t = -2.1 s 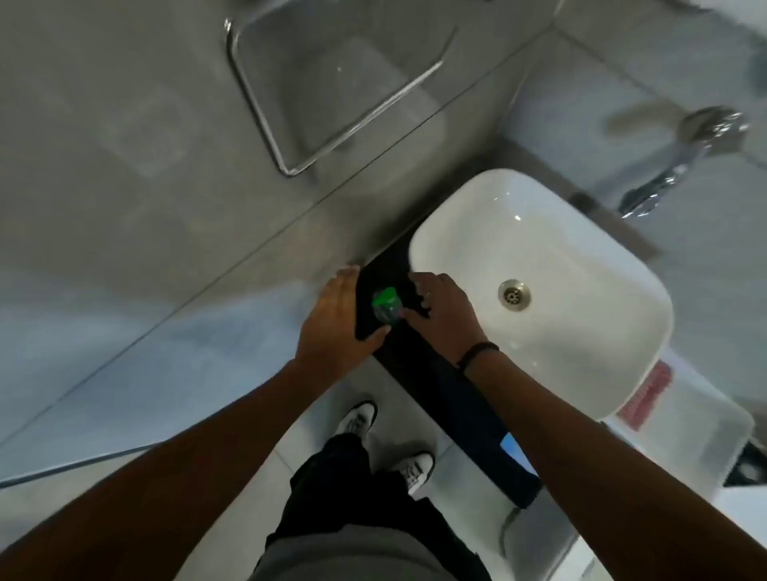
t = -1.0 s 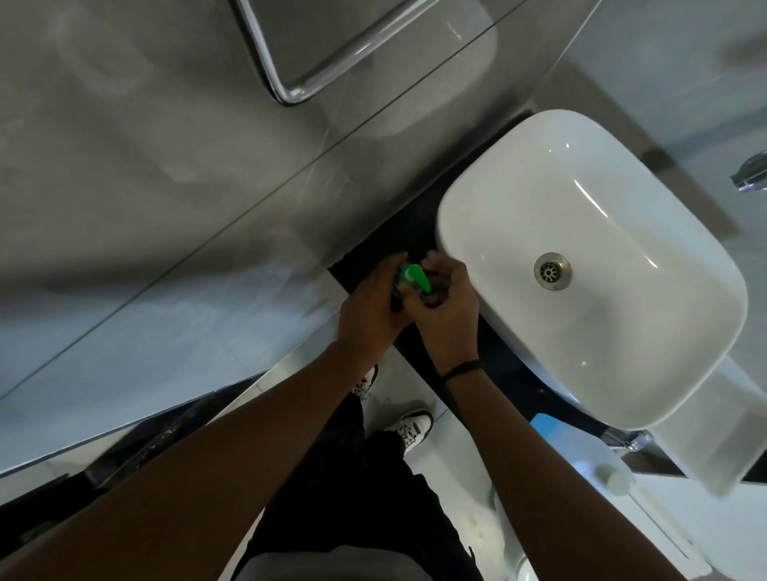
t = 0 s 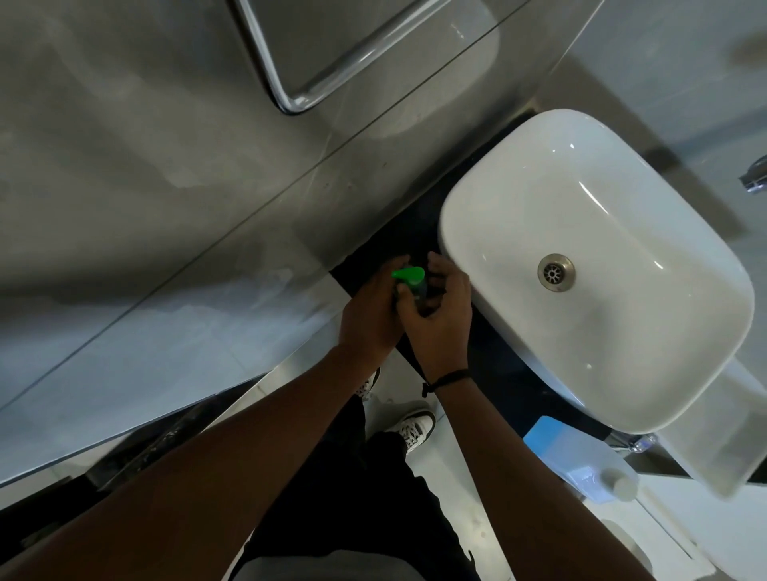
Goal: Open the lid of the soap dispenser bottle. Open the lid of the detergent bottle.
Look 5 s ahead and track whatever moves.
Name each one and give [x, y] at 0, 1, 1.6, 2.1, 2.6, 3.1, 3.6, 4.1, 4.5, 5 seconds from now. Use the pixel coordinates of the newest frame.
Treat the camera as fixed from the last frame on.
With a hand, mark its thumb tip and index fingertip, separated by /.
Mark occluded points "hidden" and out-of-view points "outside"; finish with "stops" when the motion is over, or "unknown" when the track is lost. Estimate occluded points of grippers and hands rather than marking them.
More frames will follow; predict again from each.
green pump lid with tube: [411, 277] [414, 271] [424, 276] [465, 281] [453, 332] [457, 337] stops
white detergent bottle with blue liquid: [575, 458] [575, 458] [575, 458] [575, 458] [575, 458] [575, 458] [591, 470] [591, 470] [598, 476] [585, 469]
left hand: [419, 293]/[401, 259] [417, 287]/[405, 268] [425, 294]/[403, 258] [430, 304]/[405, 257] [430, 304]/[406, 254] [481, 452]/[473, 380] [600, 523]/[616, 444] [598, 514]/[624, 443] [620, 522]/[616, 441] [605, 512]/[610, 441]
right hand: [403, 290]/[424, 267] [399, 294]/[419, 276] [409, 285]/[425, 272] [459, 296]/[473, 281] [455, 342]/[462, 331] [542, 411]/[570, 401] [617, 491]/[634, 486] [606, 488]/[622, 475] [604, 495]/[632, 476] [608, 495]/[622, 473]

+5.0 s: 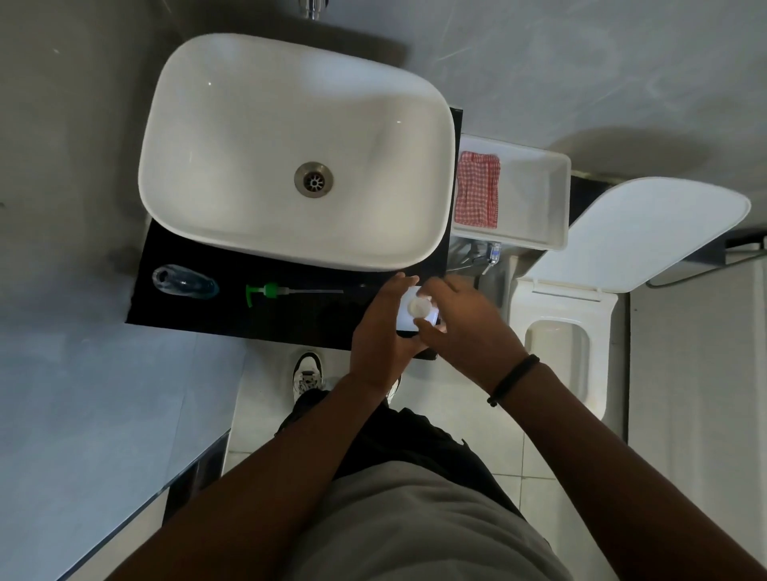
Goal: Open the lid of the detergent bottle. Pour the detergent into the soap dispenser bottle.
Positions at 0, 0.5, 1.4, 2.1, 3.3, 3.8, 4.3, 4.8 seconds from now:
clear soap dispenser bottle: [186, 283] [186, 283] [186, 283] [186, 283] [185, 282] [192, 280] [234, 293] [241, 289]
white detergent bottle with blue liquid: [413, 310] [416, 309] [412, 309] [407, 315] [420, 307] [419, 307] [361, 259] [364, 242]
small white screw cap: [419, 307] [420, 309] [435, 302] [424, 281] [413, 284] stops
left hand: [439, 329]/[408, 277] [437, 333]/[405, 280] [438, 320]/[405, 279] [441, 329]/[407, 272] [222, 284]/[172, 262] [224, 289]/[194, 255] [254, 321]/[240, 268] [259, 322]/[244, 267]
right hand: [419, 317]/[421, 294] [416, 323]/[426, 286] [426, 314]/[427, 292] [422, 289]/[422, 276] [367, 319]/[413, 290] [346, 327]/[396, 279] [316, 317]/[310, 225] [335, 300]/[312, 203]

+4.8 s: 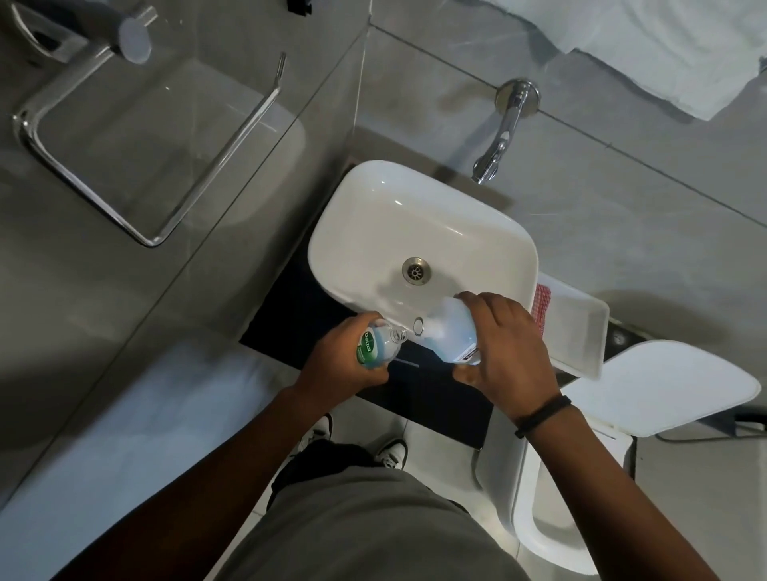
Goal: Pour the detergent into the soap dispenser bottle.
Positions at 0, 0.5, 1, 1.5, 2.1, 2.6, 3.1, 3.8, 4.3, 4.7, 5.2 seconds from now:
right hand: [452, 374]/[462, 301] [454, 372]/[462, 297] [456, 368]/[463, 296] [457, 368]/[462, 295] [461, 370]/[466, 297] [463, 369]/[465, 297] [464, 370]/[466, 299] [467, 369]/[467, 297] [469, 370]/[471, 300] stops

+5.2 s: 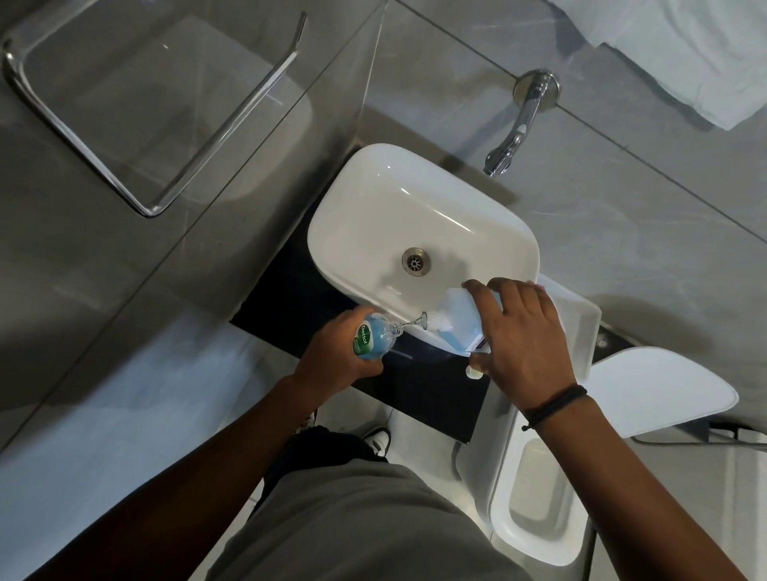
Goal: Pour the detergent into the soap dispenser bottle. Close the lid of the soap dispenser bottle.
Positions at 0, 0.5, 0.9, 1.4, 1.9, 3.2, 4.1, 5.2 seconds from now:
clear soap dispenser bottle: [375, 335] [374, 335] [373, 336] [373, 338] [377, 338] [298, 317] stops
green pump lid with tube: [403, 355] [403, 355] [403, 355] [403, 355] [403, 355] [403, 355] [343, 324] [296, 307]
white detergent bottle with blue liquid: [459, 320] [458, 318] [457, 319] [458, 319] [453, 324] [461, 388] [457, 381] [457, 381]
left hand: [378, 368]/[379, 321] [378, 367]/[378, 319] [378, 368]/[378, 318] [378, 369]/[375, 319] [381, 368]/[379, 319] [328, 326]/[294, 301] [324, 326]/[286, 298] [320, 323]/[287, 297]
right hand: [470, 362]/[475, 290] [466, 360]/[471, 287] [467, 361]/[471, 289] [467, 360]/[472, 288] [463, 365]/[470, 295] [437, 396]/[493, 376] [350, 327]/[347, 317] [298, 316]/[301, 302]

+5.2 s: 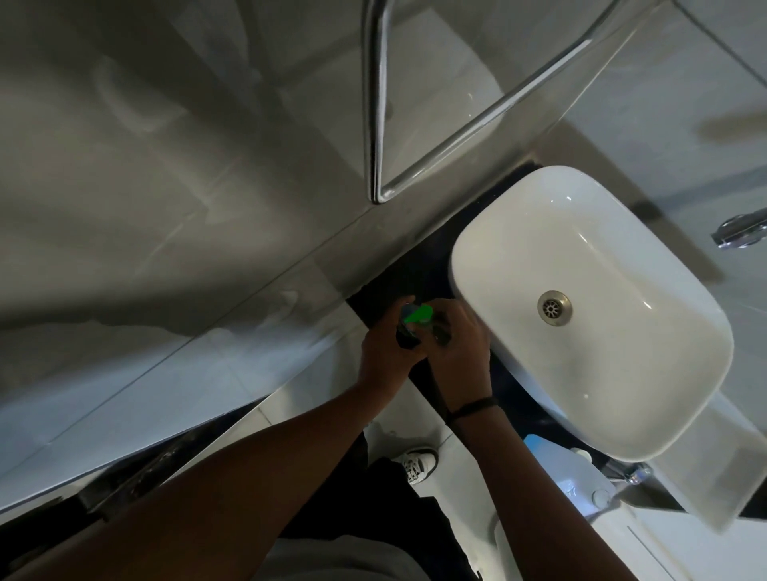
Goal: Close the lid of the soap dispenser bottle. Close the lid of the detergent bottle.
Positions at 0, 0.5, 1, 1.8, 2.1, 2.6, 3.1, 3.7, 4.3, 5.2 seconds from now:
clear soap dispenser bottle: [410, 327] [409, 326] [408, 327] [408, 327] [406, 327] [407, 327] [409, 328] [421, 318] [420, 317] [427, 316]
white detergent bottle with blue liquid: [570, 476] [570, 476] [570, 476] [570, 476] [570, 476] [570, 476] [570, 476] [570, 476] [570, 476] [597, 495]
left hand: [433, 338]/[410, 299] [433, 340]/[410, 299] [434, 340]/[409, 299] [434, 337]/[410, 306] [434, 341]/[408, 302] [435, 343]/[409, 301] [435, 341]/[412, 302] [441, 335]/[419, 291] [443, 334]/[417, 286] [590, 532]/[587, 444]
right hand: [419, 325]/[426, 312] [422, 336]/[426, 321] [412, 331]/[432, 324] [406, 325]/[432, 319] [412, 331]/[434, 326] [413, 334]/[429, 315] [410, 327]/[424, 313] [438, 317]/[433, 300] [439, 319]/[425, 294] [586, 478]/[592, 459]

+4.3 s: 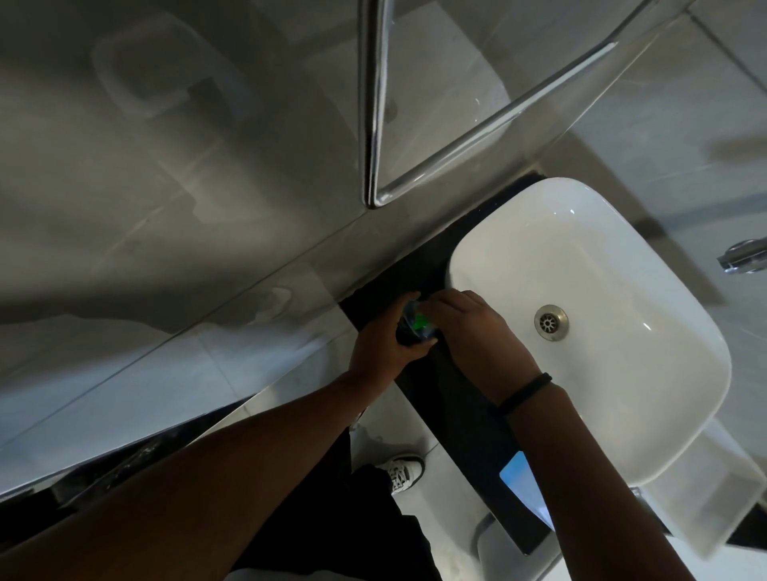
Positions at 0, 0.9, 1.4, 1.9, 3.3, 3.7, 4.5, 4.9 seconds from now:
white detergent bottle with blue liquid: [525, 486] outside outside [653, 574] [648, 580] [647, 574] [646, 568] [663, 576]
small white screw cap: hidden [579, 484] [611, 527] [597, 530] [587, 520] stops
left hand: [436, 344]/[412, 293] [579, 560]/[580, 467] [578, 554]/[582, 473] [583, 552]/[569, 473] [580, 549]/[576, 482] [577, 549]/[570, 475] [576, 552]/[575, 481] [588, 562]/[581, 480]
right hand: [433, 330]/[420, 303] [576, 501]/[583, 480] [607, 531]/[617, 507] [591, 543]/[612, 530] [569, 529]/[598, 511] [572, 524]/[599, 509] [572, 513]/[596, 503] [576, 515]/[590, 512]

